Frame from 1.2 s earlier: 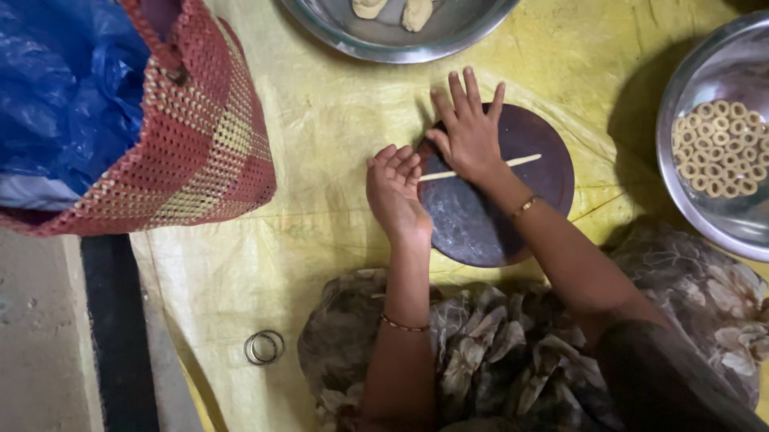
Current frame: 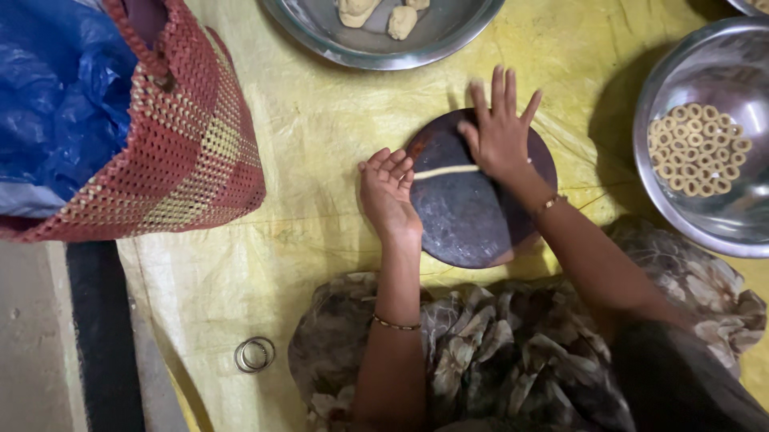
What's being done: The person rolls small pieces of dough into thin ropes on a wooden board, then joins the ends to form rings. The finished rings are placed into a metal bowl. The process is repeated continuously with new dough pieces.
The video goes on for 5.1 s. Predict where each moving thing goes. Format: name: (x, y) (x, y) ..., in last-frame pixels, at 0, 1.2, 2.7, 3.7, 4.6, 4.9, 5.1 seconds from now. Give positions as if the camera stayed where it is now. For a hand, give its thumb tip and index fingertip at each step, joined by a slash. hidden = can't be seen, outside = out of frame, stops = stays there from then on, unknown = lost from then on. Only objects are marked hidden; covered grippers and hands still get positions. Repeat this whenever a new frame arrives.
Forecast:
thin dough rope: (471, 168) (474, 185) (490, 203) (485, 188) (478, 167) (485, 200) (490, 216)
left hand: (361, 164)/(387, 153) (371, 161)/(390, 151) (386, 159)/(393, 153) stops
right hand: (459, 123)/(475, 81) (477, 152)/(489, 108) (544, 184)/(546, 155) (397, 206)/(394, 163) (423, 153)/(426, 106) (448, 222)/(451, 172) (465, 261)/(465, 209)

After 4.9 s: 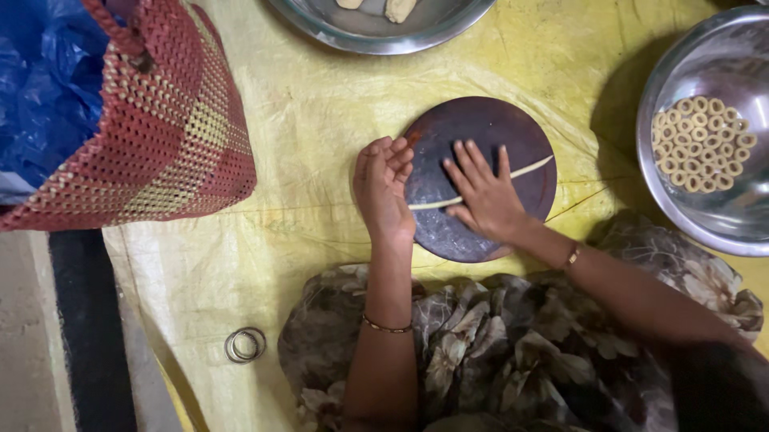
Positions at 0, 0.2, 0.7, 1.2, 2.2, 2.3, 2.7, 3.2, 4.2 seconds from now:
thin dough rope: (483, 190) (488, 207) (473, 147) (484, 190) (483, 197) (488, 201) (476, 181) (480, 190) (481, 164)
right hand: (445, 212)/(449, 161) (462, 252)/(463, 199) (407, 132)/(410, 82) (438, 217)/(439, 168) (487, 191)/(492, 145) (495, 206)/(499, 158) (494, 130)/(507, 84) (502, 155)/(514, 107) (395, 152)/(395, 104)

